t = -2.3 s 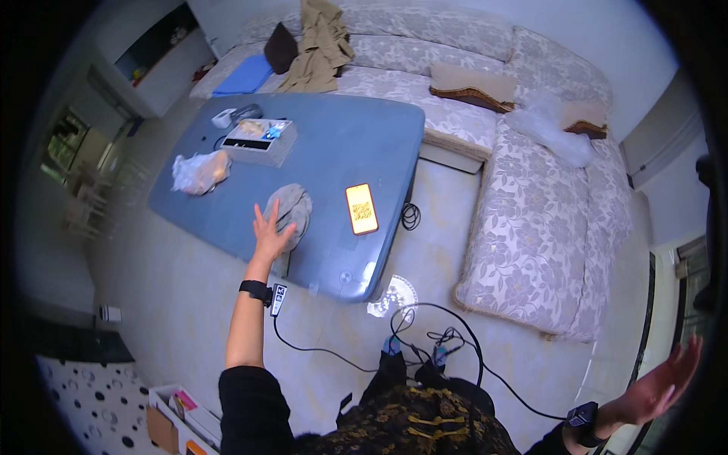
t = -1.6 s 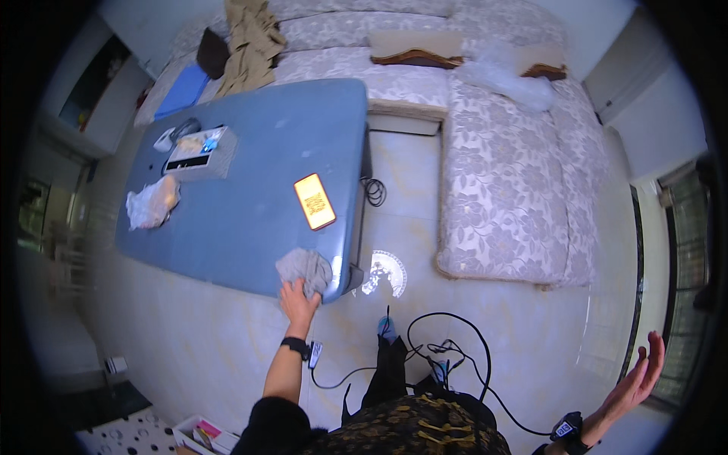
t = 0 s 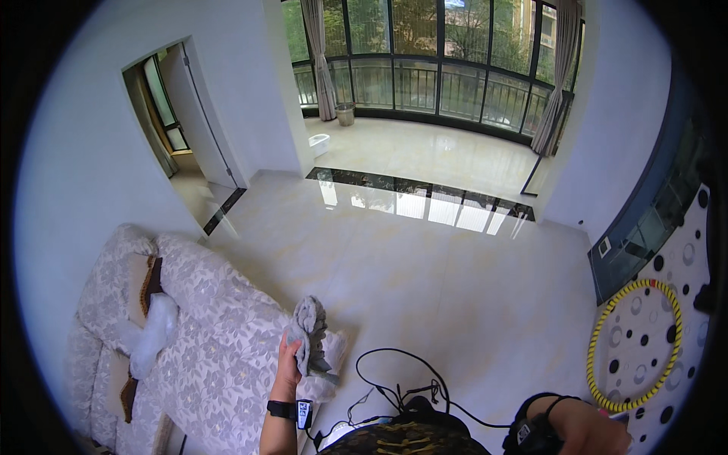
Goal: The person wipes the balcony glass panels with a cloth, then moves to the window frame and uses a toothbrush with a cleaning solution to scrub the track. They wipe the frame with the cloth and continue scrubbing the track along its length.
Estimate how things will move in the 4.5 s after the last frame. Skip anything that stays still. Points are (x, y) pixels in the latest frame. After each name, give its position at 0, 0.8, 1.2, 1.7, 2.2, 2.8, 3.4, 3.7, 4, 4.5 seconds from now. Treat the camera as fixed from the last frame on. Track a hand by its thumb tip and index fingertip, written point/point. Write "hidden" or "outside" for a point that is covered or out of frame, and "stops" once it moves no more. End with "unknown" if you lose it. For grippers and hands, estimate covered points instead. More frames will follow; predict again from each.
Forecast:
gray cloth: (309, 332) (297, 195) (318, 143) (318, 117) (347, 74) (343, 67) (326, 62) (315, 64) (300, 69) (282, 72)
left hand: (298, 342)/(299, 328) (282, 194)/(291, 190) (306, 138)/(312, 138) (312, 110)/(315, 111) (347, 75)/(343, 74) (345, 74)/(339, 66) (330, 65)/(325, 61) (319, 66)/(314, 62) (302, 70)/(298, 67) (282, 71)/(278, 71)

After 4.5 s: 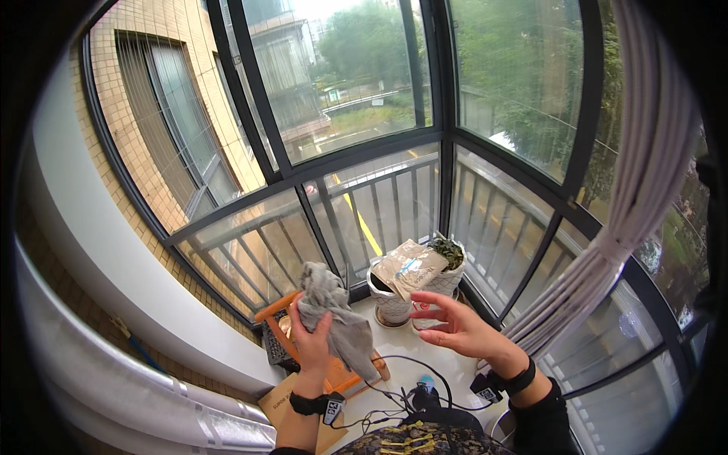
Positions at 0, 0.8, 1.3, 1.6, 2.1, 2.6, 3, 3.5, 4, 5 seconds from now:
gray cloth: (330, 313) (301, 201) (299, 200) (318, 234) (283, 127) (425, 123) (354, 30) (323, 54) (440, 124) (322, 168)
left hand: (329, 314)/(305, 294) (298, 198)/(281, 194) (309, 205)/(302, 197) (324, 240)/(317, 232) (299, 127)/(285, 119) (422, 132)/(425, 131) (354, 32)/(359, 21) (342, 51)/(334, 42) (440, 135)/(445, 134) (324, 179)/(328, 172)
right hand: (421, 337)/(413, 294) (441, 187)/(434, 171) (391, 168)/(394, 161) (380, 158)/(384, 154) (404, 155)/(403, 147) (448, 167)/(451, 159) (441, 158)/(441, 152) (444, 163)/(442, 156) unknown

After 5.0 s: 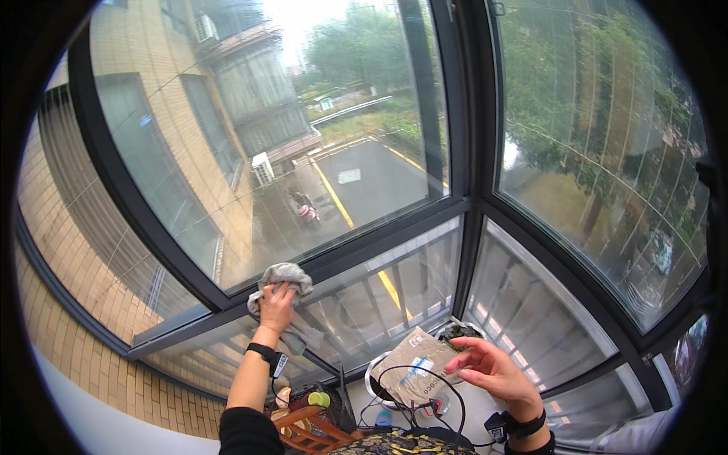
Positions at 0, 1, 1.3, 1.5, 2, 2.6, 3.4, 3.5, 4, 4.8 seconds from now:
gray cloth: (282, 287) (313, 302) (312, 282) (312, 285) (308, 281) (303, 281) (297, 280) (296, 279) (311, 279) (302, 281)
dark-framed sliding glass panel: (279, 114) (279, 114) (289, 134) (290, 114) (263, 131) (199, 152) (148, 177) (147, 179) (146, 199) (123, 215)
left hand: (288, 303)/(293, 293) (214, 290)/(205, 278) (194, 277)/(195, 276) (190, 282)/(194, 281) (177, 289)/(179, 285) (139, 307)/(148, 311) (154, 312)/(147, 319) (157, 311)/(149, 319) (160, 307)/(147, 317) (141, 314)/(132, 323)
right hand: (461, 374)/(453, 342) (316, 308)/(311, 298) (307, 306)/(309, 282) (308, 300)/(306, 285) (296, 300)/(300, 280) (287, 300)/(290, 283) (283, 299)/(287, 278) (281, 298)/(286, 278) (302, 300)/(304, 272) (278, 281)/(280, 265)

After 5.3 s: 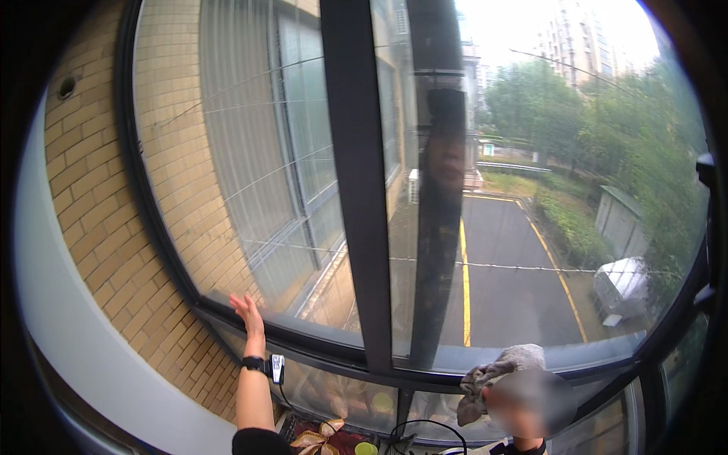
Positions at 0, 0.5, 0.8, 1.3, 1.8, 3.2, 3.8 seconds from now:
gray cloth: (510, 384) (459, 374) (465, 377) (625, 358) (646, 345) (644, 342) (639, 344)
dark-framed sliding glass panel: (279, 165) (293, 128) (386, 153) (386, 153) (329, 170) (429, 168) (560, 171)
left hand: (244, 296)/(230, 296) (301, 324)/(277, 314) (317, 345)/(301, 322) (209, 276)/(200, 269) (178, 266)/(185, 265) (215, 280)/(225, 272) (253, 288)/(259, 271)
right hand: (485, 390)/(497, 376) (431, 403)/(438, 375) (444, 404)/(455, 364) (624, 354)/(626, 344) (651, 338)/(647, 339) (650, 331)/(649, 329) (636, 342)/(634, 336)

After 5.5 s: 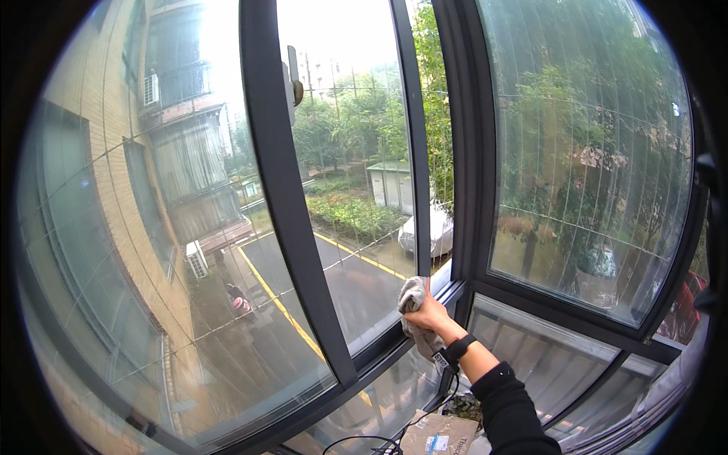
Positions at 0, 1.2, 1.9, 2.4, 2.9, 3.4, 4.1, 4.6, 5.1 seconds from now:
gray cloth: (416, 307) (483, 285) (486, 272) (489, 271) (483, 306) (460, 305) (469, 290) (464, 295) (479, 306)
dark-framed sliding glass panel: (222, 205) (222, 205) (222, 205) (222, 205) (222, 205) (290, 208) (352, 211) (381, 210) (360, 176)
dark-framed sliding glass panel with latch: hidden hidden (155, 279) (150, 285) (100, 323) stops
right hand: (405, 316)/(433, 277) (466, 292)/(468, 279) (469, 288)/(471, 277) (475, 286)/(477, 276) (471, 296)/(472, 288) (459, 323)/(479, 279) (462, 304)/(485, 266) (464, 314)/(478, 274) (477, 315)/(475, 292)

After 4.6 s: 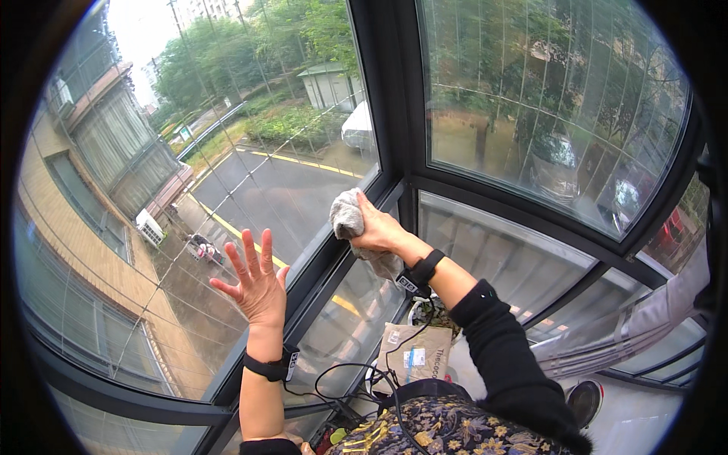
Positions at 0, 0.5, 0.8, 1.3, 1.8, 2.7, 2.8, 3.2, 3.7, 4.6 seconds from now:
gray cloth: (350, 220) (377, 224) (379, 229) (405, 267) (426, 266) hidden hidden (223, 395) (264, 349) (232, 384)
dark-framed sliding glass panel: (193, 171) (147, 151) stops
right hand: (356, 242)/(363, 190) (376, 235)/(369, 209) (380, 237)/(374, 206) (411, 280)/(396, 257) (435, 280)/(419, 258) (386, 364)/(345, 334) (380, 364)/(340, 335) (381, 355)/(349, 330) (419, 334)/(396, 319) (423, 331)/(404, 320)

